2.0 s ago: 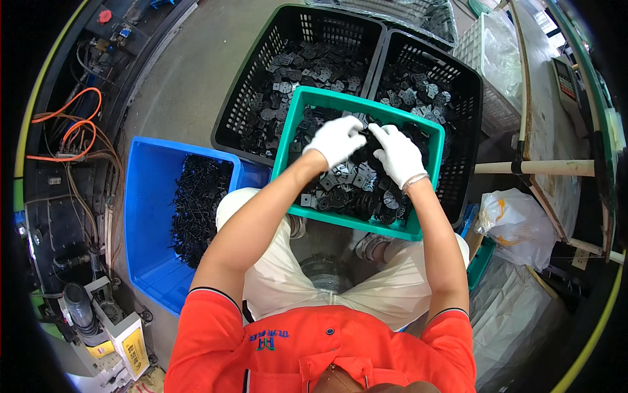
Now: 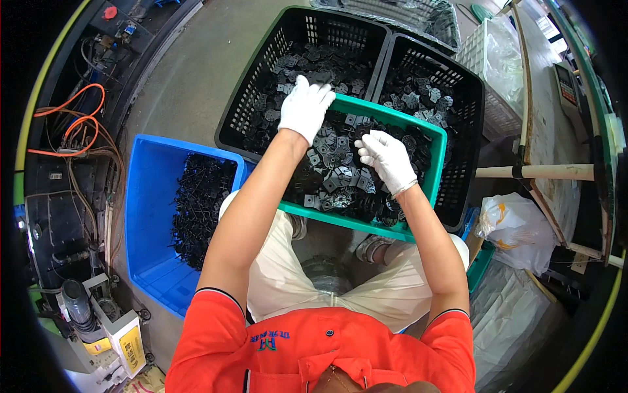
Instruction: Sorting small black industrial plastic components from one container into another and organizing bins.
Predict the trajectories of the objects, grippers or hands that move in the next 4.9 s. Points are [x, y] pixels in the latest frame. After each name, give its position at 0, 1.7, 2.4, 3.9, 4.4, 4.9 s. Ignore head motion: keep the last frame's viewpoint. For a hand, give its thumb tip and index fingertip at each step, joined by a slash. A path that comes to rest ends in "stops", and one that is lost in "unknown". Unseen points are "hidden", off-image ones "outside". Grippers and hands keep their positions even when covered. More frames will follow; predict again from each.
round black plastic plate: hidden hidden [368, 119] [374, 134] [373, 126] hidden
left hand: [319, 98]/[323, 86] [332, 97]/[333, 84] [362, 128]/[364, 118] [379, 145]/[383, 126] [367, 129]/[366, 126] [210, 176]/[211, 164]
right hand: [366, 138]/[362, 135] [383, 135]/[382, 127] [370, 135]/[364, 140] [381, 130]/[378, 130] [380, 124]/[375, 123] [380, 144]/[380, 139]

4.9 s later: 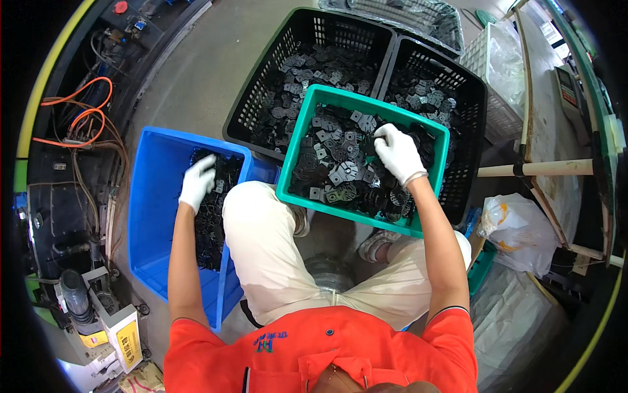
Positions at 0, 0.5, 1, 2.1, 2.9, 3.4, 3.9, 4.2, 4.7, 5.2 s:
black plastic component: hidden hidden hidden hidden [344, 119] [344, 119] [349, 115] [248, 120] [195, 202] [197, 173]
left hand: [211, 172]/[211, 161] [263, 135]/[268, 128] [309, 67]/[309, 64] [334, 153]/[338, 140] [337, 127]/[335, 125] [347, 127]/[342, 119] [350, 119]/[343, 115] [247, 123]/[252, 115] [187, 198]/[189, 188] [205, 171]/[197, 159]
right hand: [379, 140]/[379, 135] [385, 128]/[379, 123] [358, 156]/[362, 148] [421, 115]/[413, 114] [357, 139]/[351, 142] [362, 134]/[354, 137] [375, 132]/[377, 130] [375, 136]/[372, 130] [245, 175]/[248, 172] [394, 128]/[402, 124]

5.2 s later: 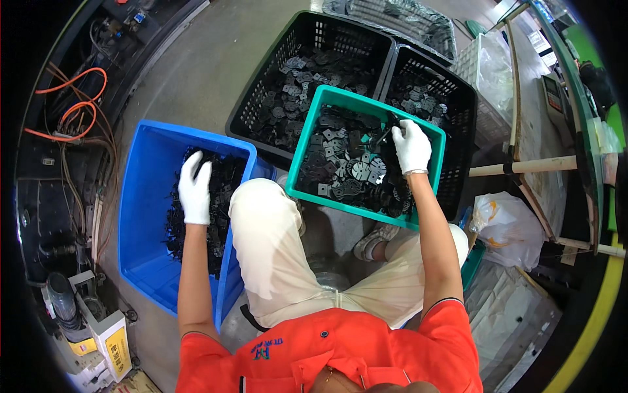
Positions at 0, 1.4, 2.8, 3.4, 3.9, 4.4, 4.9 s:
black plastic component: [198, 169] [199, 133] hidden hidden hidden hidden hidden
thin black plastic sprue: [386, 133] [243, 162] hidden hidden hidden hidden hidden
flat black plastic plate: hidden hidden hidden [369, 122] [393, 113] hidden hidden
left hand: [207, 167]/[199, 155] [193, 134]/[200, 123] [331, 87]/[336, 84] [357, 124]/[359, 114] [346, 145]/[352, 124] [339, 150]/[346, 142] [359, 134]/[372, 123]
right hand: [393, 129]/[400, 125] [252, 166]/[257, 159] [367, 129]/[375, 122] [376, 122]/[378, 118] [402, 118]/[398, 123] [402, 117]/[392, 117] [379, 128]/[371, 124]

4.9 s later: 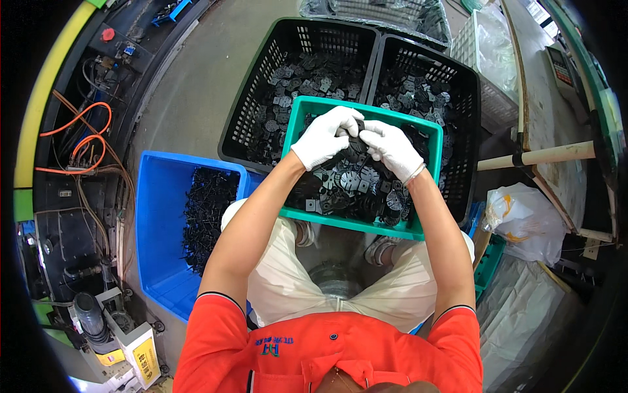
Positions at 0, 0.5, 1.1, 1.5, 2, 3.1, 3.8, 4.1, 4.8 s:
round black plastic plate: hidden hidden hidden hidden hidden hidden [397, 103] [384, 108] hidden
left hand: [344, 143]/[356, 128] [348, 117]/[350, 108] [309, 91]/[309, 87] [335, 130]/[336, 116] [338, 146]/[343, 124] [354, 127]/[358, 117] [356, 133]/[363, 114] [354, 129]/[360, 112] [325, 103]/[324, 97]
right hand: [365, 133]/[358, 129] [373, 121]/[370, 123] [369, 123]/[370, 114] [362, 128]/[364, 122] [358, 144]/[363, 126] [414, 107]/[404, 107] [400, 113]/[396, 114] [392, 114]/[390, 119] [410, 159]/[414, 138]

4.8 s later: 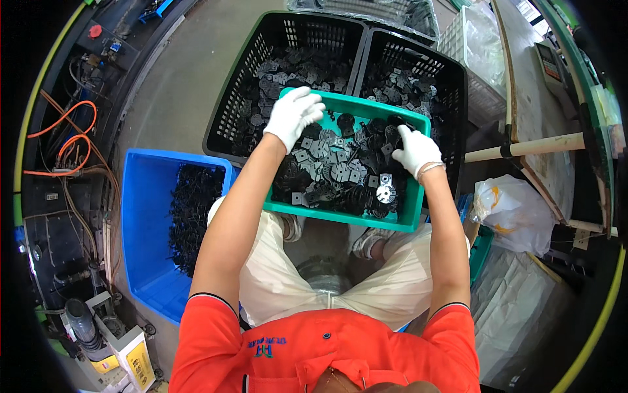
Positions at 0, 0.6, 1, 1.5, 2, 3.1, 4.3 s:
left hand: [311, 96]/[310, 90] [351, 147]/[343, 123] [348, 143]/[342, 126] [344, 129]/[336, 114] [348, 107]/[354, 112] [351, 139]/[347, 122] [347, 125]/[348, 121]
right hand: [397, 151]/[401, 131] [365, 149]/[367, 125] [357, 151]/[364, 128] [364, 142]/[367, 138] [367, 129]/[366, 116] [376, 127]/[376, 116] [361, 130]/[355, 121]

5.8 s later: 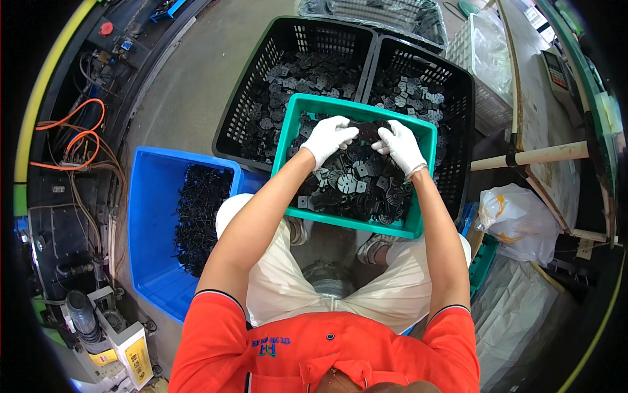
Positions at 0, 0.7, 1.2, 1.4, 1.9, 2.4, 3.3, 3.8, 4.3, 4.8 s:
flat black plastic plate: [357, 130] [346, 103] [321, 93] [324, 94] hidden hidden hidden hidden hidden hidden
round black plastic plate: [378, 131] [377, 122] [353, 72] [337, 82] hidden hidden hidden hidden hidden hidden
left hand: [355, 132]/[354, 131] [338, 111]/[344, 105] [322, 97]/[321, 98] [325, 96]/[327, 95] [348, 132]/[347, 120] [278, 124]/[281, 114] [312, 127]/[313, 120] [349, 132]/[354, 120] [348, 131]/[352, 107] [330, 127]/[331, 110]
right hand: [379, 132]/[377, 129] [382, 117]/[380, 119] [359, 80]/[355, 82] [349, 76]/[343, 77] [421, 102]/[411, 101] [365, 149]/[367, 139] [372, 131]/[371, 128] [405, 111]/[398, 110] [367, 133]/[363, 123] [416, 102]/[403, 101]

